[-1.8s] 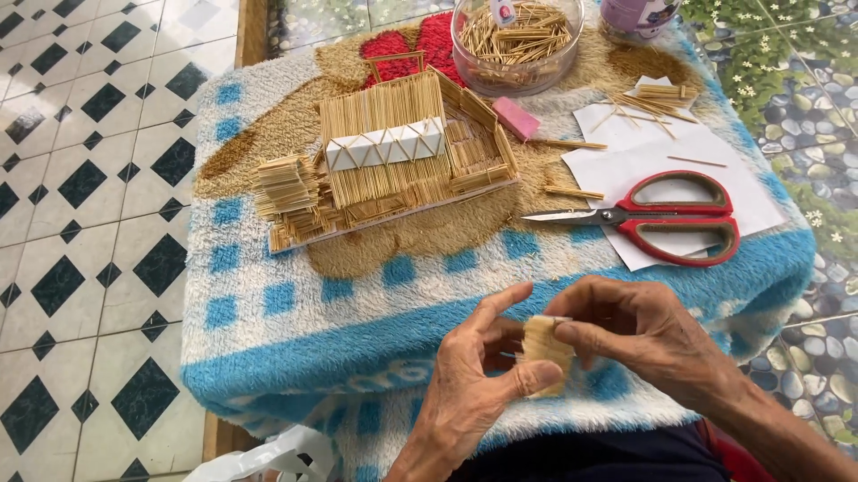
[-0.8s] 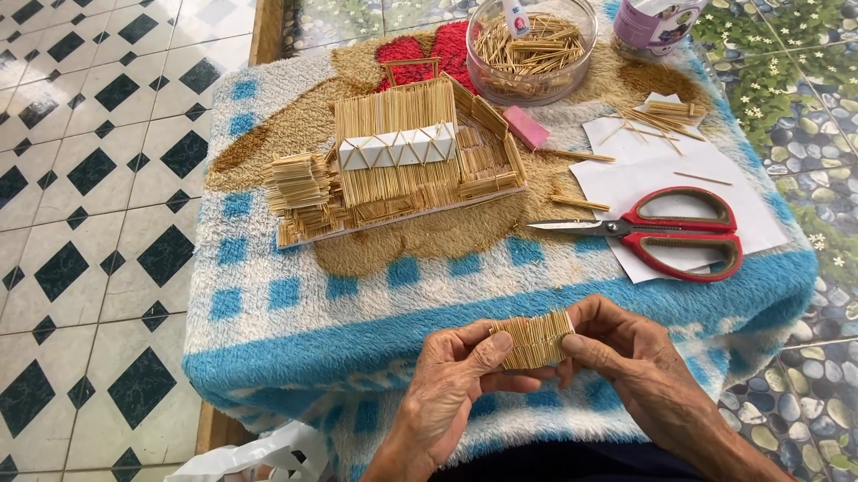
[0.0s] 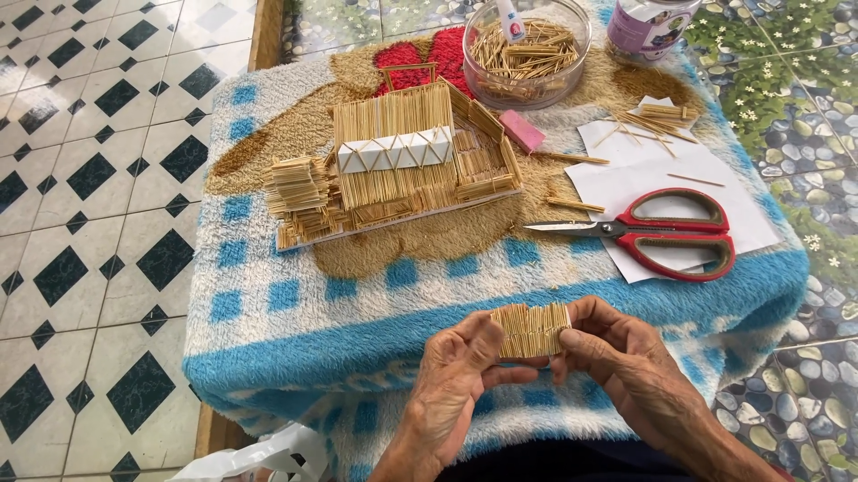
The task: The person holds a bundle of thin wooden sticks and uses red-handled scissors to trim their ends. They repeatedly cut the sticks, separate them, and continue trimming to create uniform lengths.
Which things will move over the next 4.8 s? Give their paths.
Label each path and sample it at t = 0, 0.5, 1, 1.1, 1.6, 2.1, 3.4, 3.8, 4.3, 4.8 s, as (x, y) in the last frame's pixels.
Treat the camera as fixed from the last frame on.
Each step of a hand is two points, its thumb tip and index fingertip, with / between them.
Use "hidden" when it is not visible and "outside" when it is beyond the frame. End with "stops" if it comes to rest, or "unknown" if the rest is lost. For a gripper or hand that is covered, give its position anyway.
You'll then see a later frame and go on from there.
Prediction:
red-handled scissors: (627, 230) (627, 230) (633, 234) (636, 244) (680, 303) (659, 336) (611, 354) stops
flat bundle of thin wooden sticks: (530, 331) (506, 322) (493, 334) (491, 336) (490, 341) (486, 347) (493, 354) stops
left hand: (502, 329)/(530, 322) (507, 328)/(520, 322) (519, 342)/(514, 331) (518, 344)/(511, 338) (520, 348)/(495, 350) (519, 352)/(528, 340) (538, 374)/(535, 351) stops
right hand: (564, 334)/(562, 332) (685, 243)/(674, 207) (682, 262)/(667, 231) (694, 271)/(676, 246) (673, 347)/(686, 322) (659, 393)/(672, 338) (621, 433)/(619, 336) (622, 428)/(622, 338) (624, 427)/(619, 335) (619, 436)/(618, 341)

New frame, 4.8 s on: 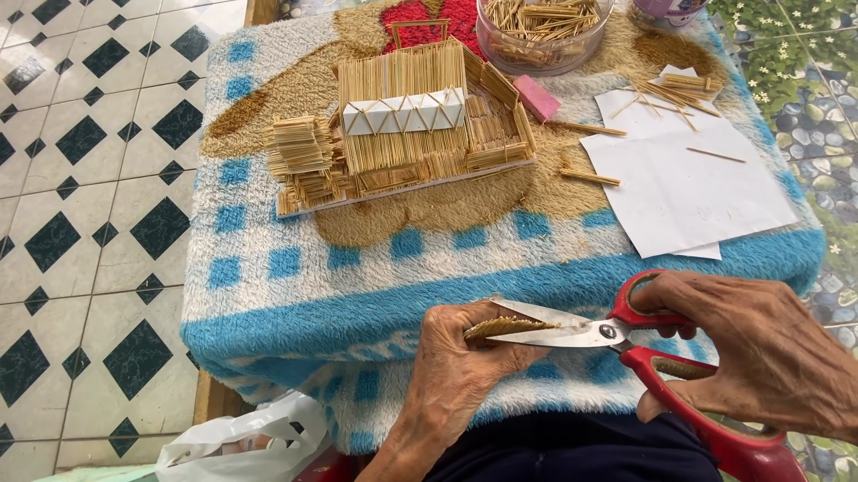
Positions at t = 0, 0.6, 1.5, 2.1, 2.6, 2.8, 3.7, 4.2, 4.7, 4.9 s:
red-handled scissors: (623, 335) (630, 349) (624, 352) (633, 358) (626, 342) (622, 340) (623, 353) (626, 343) (611, 340) (615, 344)
flat bundle of thin wooden sticks: (509, 329) (514, 335) (517, 341) (523, 345) (519, 330) (519, 334) (529, 347) (533, 342) (537, 346) (541, 349)
left hand: (553, 344)/(551, 322) (554, 352)/(551, 335) (563, 365)/(558, 346) (570, 374)/(570, 352) (559, 355)/(561, 335) (559, 359)/(558, 335) (567, 368)/(567, 357) (552, 351)/(565, 342) (552, 356)/(565, 339) (556, 360)/(564, 343)
right hand: (630, 413)/(632, 318) (622, 400)/(635, 341) (613, 421)/(649, 352) (617, 417)/(653, 361) (614, 401)/(645, 339) (609, 406)/(633, 331) (603, 412)/(643, 359) (609, 400)/(642, 345) (597, 420)/(632, 339) (595, 410)/(632, 345)

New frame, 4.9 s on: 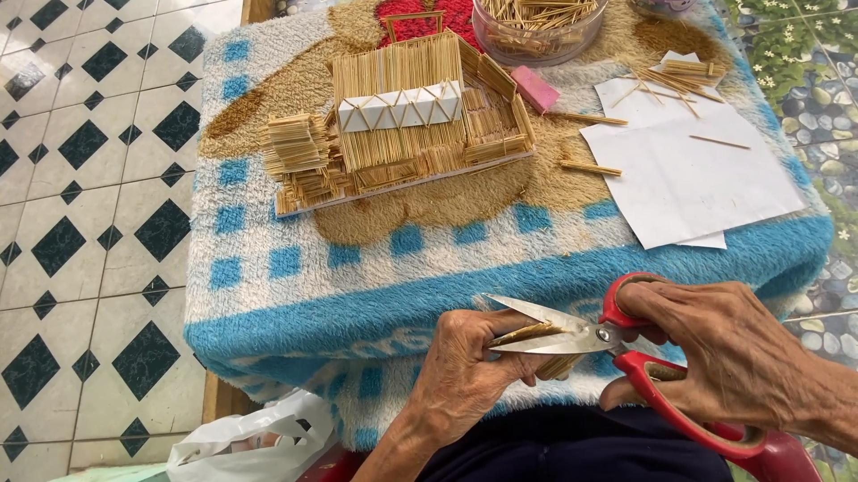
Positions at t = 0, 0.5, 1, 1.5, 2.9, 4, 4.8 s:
flat bundle of thin wooden sticks: (543, 345) (549, 351) (546, 339) (550, 346) (557, 361) (566, 367) (566, 367)
left hand: (558, 356)/(566, 338) (557, 349)/(569, 336) (547, 334)/(562, 325) (551, 344)/(565, 336) (558, 355)/(573, 348) (565, 353)/(577, 363) (547, 352)/(585, 348)
right hand: (599, 405)/(635, 339) (609, 402)/(645, 344) (606, 390)/(638, 333) (595, 410)/(627, 329) (586, 398)/(623, 332) (608, 356)/(628, 332) (602, 364)/(626, 330)

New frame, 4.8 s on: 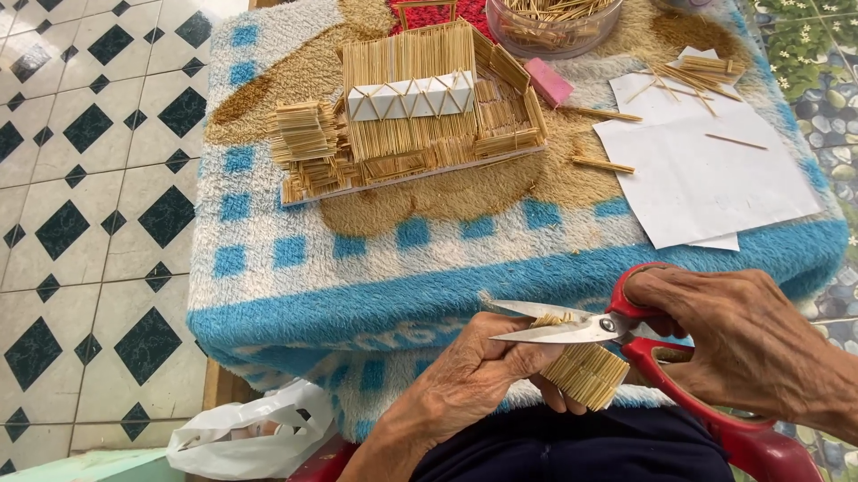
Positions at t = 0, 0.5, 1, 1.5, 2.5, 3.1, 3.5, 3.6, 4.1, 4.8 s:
red-handled scissors: (622, 328) (621, 342) (627, 341) (620, 342) (619, 339) (621, 349) (622, 347) (620, 345) (616, 335) (615, 330)
flat bundle of thin wooden sticks: (578, 363) (593, 380) (599, 380) (600, 387) (598, 384) (603, 396) (601, 392) (599, 388) (590, 380) (583, 363)
left hand: (560, 348)/(597, 344) (583, 365)/(592, 404) (583, 352)/(601, 379) (592, 363)/(610, 387) (592, 361)/(608, 385) (597, 370)/(609, 391) (593, 362)/(608, 390) (591, 361)/(607, 385) (577, 363)/(595, 390) (572, 344)/(608, 361)
right hand: (611, 362)/(638, 328) (626, 368)/(631, 332) (650, 359)/(639, 339) (632, 366)/(626, 331) (633, 363)/(615, 324) (634, 370)/(623, 330) (641, 362)/(636, 338) (638, 358)/(638, 336) (640, 358)/(634, 313) (651, 434)/(609, 318)

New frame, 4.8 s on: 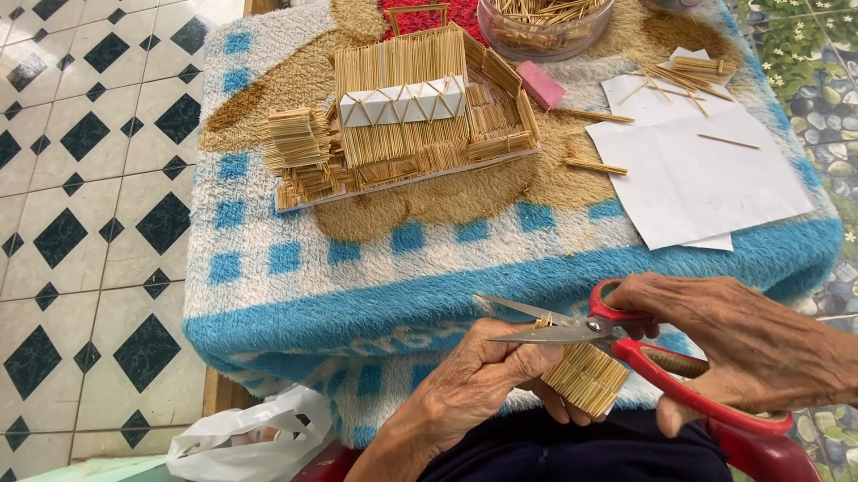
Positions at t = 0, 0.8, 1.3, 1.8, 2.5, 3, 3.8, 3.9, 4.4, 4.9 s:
red-handled scissors: (610, 331) (614, 226) (603, 209) (603, 209) (603, 209) (603, 209) (603, 209) (603, 209) (666, 254) (715, 290)
flat bundle of thin wooden sticks: (576, 366) (549, 329) (561, 335) (556, 337) (546, 330) (547, 330) (552, 329) (556, 331) (575, 355) (557, 336)
left hand: (565, 347)/(601, 363) (530, 315)/(567, 327) (547, 319)/(578, 336) (545, 316)/(571, 335) (533, 306)/(564, 310) (524, 303)/(565, 300) (522, 302)/(546, 332) (525, 306)/(553, 334) (534, 324)/(576, 343) (519, 307)/(540, 342)
right hand: (647, 435)/(604, 319) (638, 272)/(626, 218) (605, 242)/(589, 222) (519, 303)/(520, 298) (516, 297)/(526, 296) (520, 297)/(523, 296) (665, 234)/(665, 182) (671, 240)/(666, 196) (707, 318)/(670, 285) (720, 368)/(694, 303)

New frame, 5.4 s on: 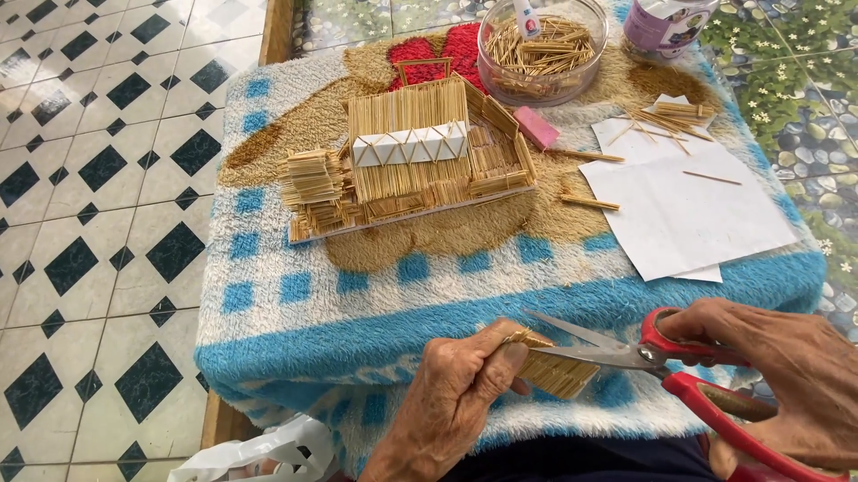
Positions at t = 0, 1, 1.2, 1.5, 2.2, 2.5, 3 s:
red-handled scissors: (660, 359) (609, 366) (619, 375) (620, 376) (617, 382) (614, 380) (616, 372)
flat bundle of thin wooden sticks: (550, 364) (577, 404) (588, 417) (588, 425) (588, 437) (584, 434) (579, 422)
left hand: (519, 343)/(544, 354) (545, 377)/(579, 372) (555, 388)/(588, 380) (555, 386)/(592, 378) (555, 406)/(595, 389) (557, 396)/(593, 385) (555, 384)/(587, 389)
right hand: (704, 414)/(664, 347) outside/(631, 369) (627, 411)/(638, 372) (634, 392)/(642, 376) (629, 402)/(639, 386) (623, 414)/(630, 383) (615, 426)/(625, 376)

